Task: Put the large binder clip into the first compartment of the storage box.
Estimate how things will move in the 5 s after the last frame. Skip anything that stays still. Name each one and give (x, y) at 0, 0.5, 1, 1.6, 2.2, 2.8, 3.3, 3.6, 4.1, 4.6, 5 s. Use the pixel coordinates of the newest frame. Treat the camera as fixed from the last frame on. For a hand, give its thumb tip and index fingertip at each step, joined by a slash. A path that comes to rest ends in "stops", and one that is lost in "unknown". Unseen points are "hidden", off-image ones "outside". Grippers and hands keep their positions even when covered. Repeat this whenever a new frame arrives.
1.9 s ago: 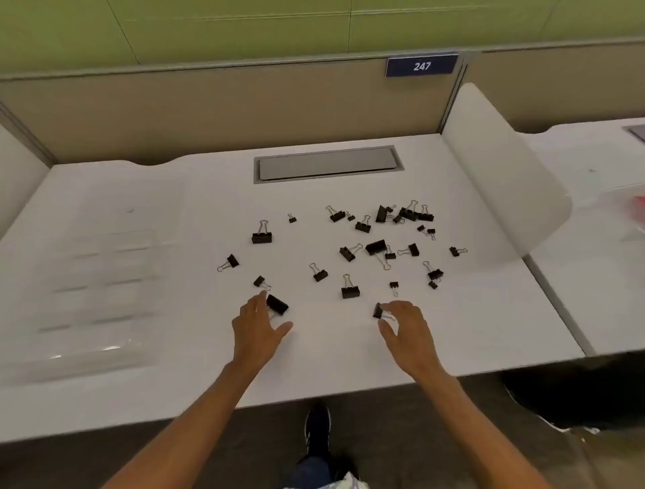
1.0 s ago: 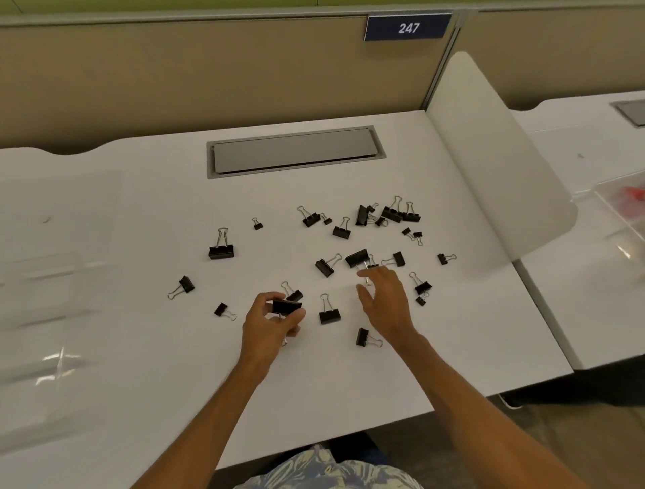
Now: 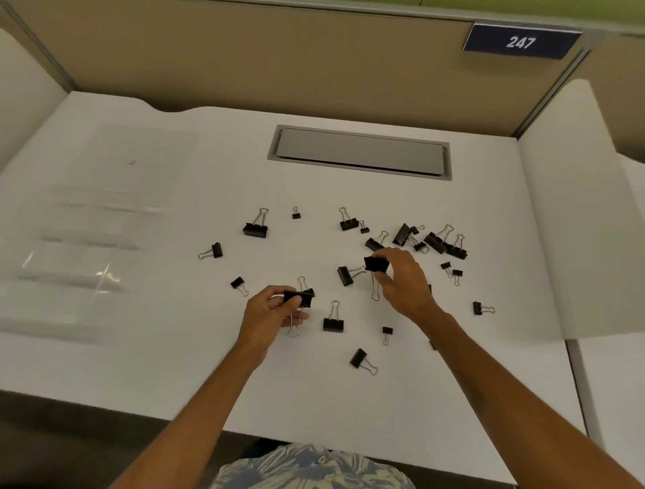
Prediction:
large black binder clip: (297, 299) (204, 314) (20, 376) outside outside (42, 197) (58, 209) stops
large black binder clip: (376, 264) (277, 283) (106, 340) (7, 307) (30, 207) (54, 199) (70, 209) stops
left hand: (298, 301)/(296, 293) (200, 321)/(198, 309) (0, 392)/(12, 375) outside outside (29, 193)/(31, 187) (24, 197)/(40, 198) (10, 199)/(20, 192) (28, 227)/(40, 222) (103, 291)/(116, 281) (159, 334)/(168, 312)
right hand: (378, 272)/(375, 256) (278, 297)/(276, 280) (112, 347)/(109, 333) (10, 311)/(11, 299) (32, 210)/(36, 200) (55, 196)/(55, 192) (81, 215)/(73, 203) (67, 202)/(66, 195) (90, 240)/(92, 229) (174, 313)/(179, 296) (250, 368)/(254, 350)

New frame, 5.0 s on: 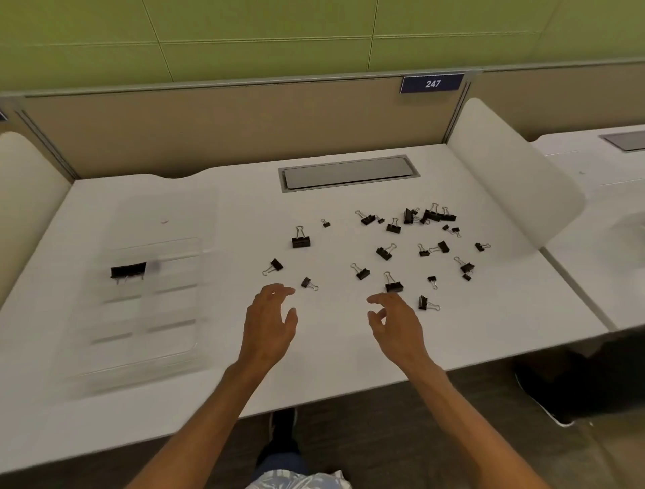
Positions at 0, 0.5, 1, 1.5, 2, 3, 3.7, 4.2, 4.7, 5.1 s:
large black binder clip: (301, 242) (301, 242) (307, 242) (343, 224) (380, 220) (387, 235) (387, 256) (322, 311) (192, 404) (109, 392)
large black binder clip: (408, 216) (408, 216) (408, 216) (408, 216) (407, 218) (430, 212) (426, 226) (349, 272) (237, 337) (167, 328)
left hand: (293, 311)/(294, 292) (317, 252)/(299, 237) (314, 242)/(303, 233) (353, 221)/(349, 213) (388, 215)/(375, 209) (397, 237)/(391, 226) (393, 255)/(373, 250) (323, 313)/(317, 307) (193, 408)/(185, 399) (108, 393)/(101, 387)
right hand: (371, 312)/(367, 300) (386, 279)/(381, 270) (394, 257)/(388, 251) (408, 240)/(401, 236) (414, 220)/(405, 205) (425, 210)/(434, 207) (432, 224)/(428, 221) (360, 270)/(353, 266) (243, 340)/(237, 333) (171, 328)/(163, 324)

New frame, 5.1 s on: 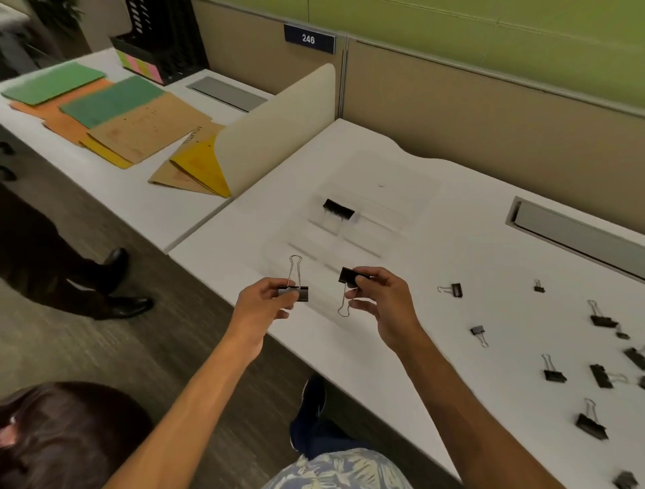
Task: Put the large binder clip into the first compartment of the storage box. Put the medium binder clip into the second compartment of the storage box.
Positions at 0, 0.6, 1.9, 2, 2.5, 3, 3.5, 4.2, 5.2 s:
large black binder clip: (296, 293) (306, 209) (326, 196) (329, 197) (324, 212) stops
large black binder clip: (352, 277) (352, 199) (338, 217) stops
left hand: (296, 295)/(294, 285) (301, 203)/(302, 200) (321, 186)/(324, 185) (323, 187)/(326, 186) (316, 179)/(318, 177) (313, 181)/(318, 180) (338, 199)/(346, 189) (441, 349)/(449, 329) outside
right hand: (359, 282)/(355, 273) (349, 203)/(354, 193) (335, 186)/(338, 185) (330, 186)/(335, 186) (331, 202)/(330, 198) (340, 197)/(340, 196) (368, 227)/(373, 223) (483, 400)/(490, 391) outside

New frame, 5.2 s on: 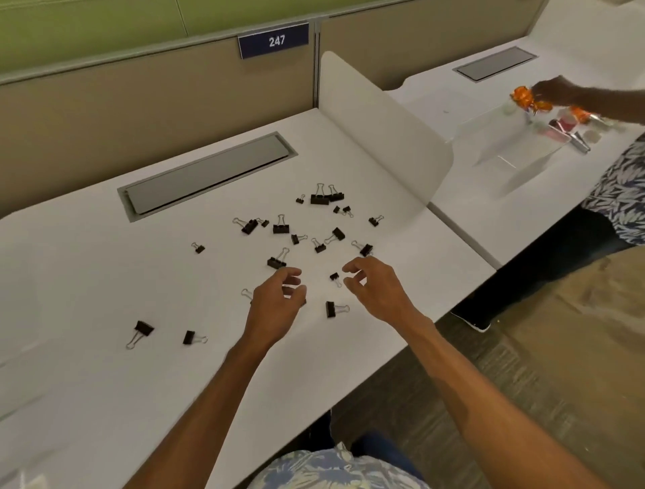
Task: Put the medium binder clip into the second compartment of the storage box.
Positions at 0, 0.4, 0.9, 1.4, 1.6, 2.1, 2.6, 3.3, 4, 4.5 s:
large black binder clip: (319, 200) (319, 200) (319, 200) (318, 199) (313, 199) (278, 240) (206, 357) outside outside outside
left hand: (302, 284)/(301, 271) (314, 249)/(312, 239) (310, 232)/(308, 225) (306, 230)/(303, 223) (303, 232)/(300, 224) (262, 270)/(254, 260) (180, 423)/(160, 409) outside outside outside
right hand: (348, 279)/(345, 271) (345, 250)/(343, 243) (330, 204)/(329, 194) (322, 198)/(321, 193) (317, 202)/(312, 192) (284, 242)/(276, 233) (211, 367)/(192, 352) outside outside outside

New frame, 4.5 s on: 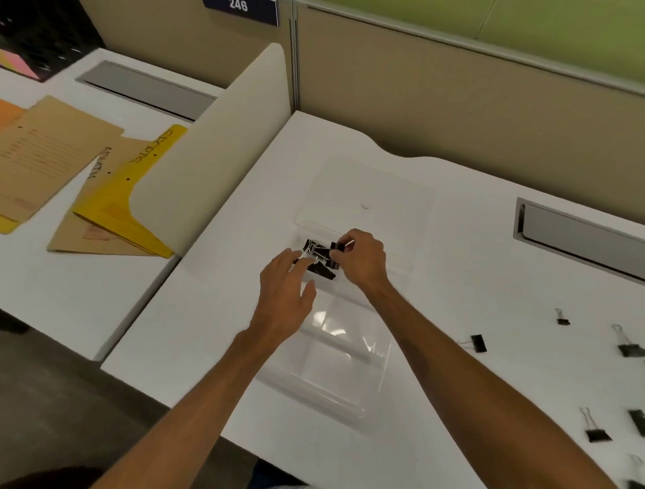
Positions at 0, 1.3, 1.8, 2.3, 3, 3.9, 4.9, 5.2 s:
medium black binder clip: (638, 421) (638, 421) (638, 421) (638, 421) (640, 424) outside outside outside
left hand: (312, 283)/(310, 260) (440, 394)/(453, 357) outside outside outside outside outside outside
right hand: (333, 251)/(339, 245) (497, 418)/(493, 411) outside outside outside outside outside outside

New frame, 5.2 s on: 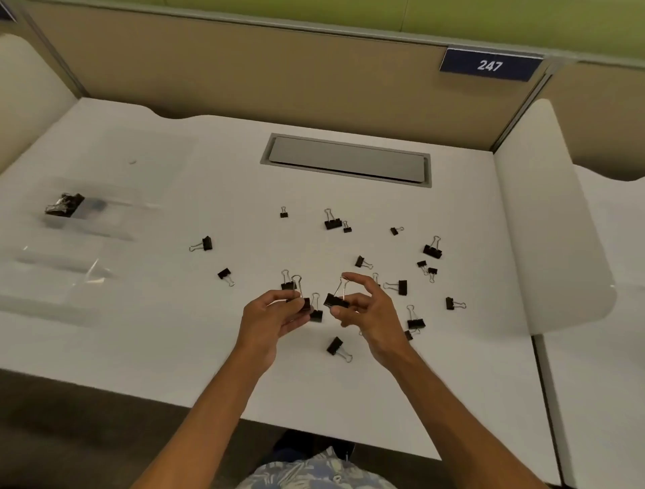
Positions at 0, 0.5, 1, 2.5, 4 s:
medium black binder clip: (301, 303) (222, 356) (46, 394) (79, 207) (95, 221)
medium black binder clip: (336, 301) (268, 344) (104, 366) (107, 212) (118, 225)
left hand: (301, 304)/(299, 298) (210, 361)/(216, 347) (15, 405)/(24, 389) (60, 200)/(66, 195) (80, 244)/(91, 243)
right hand: (330, 311)/(342, 276) (267, 353)/(256, 317) (80, 380)/(80, 358) (94, 203)/(93, 200) (113, 256)/(122, 250)

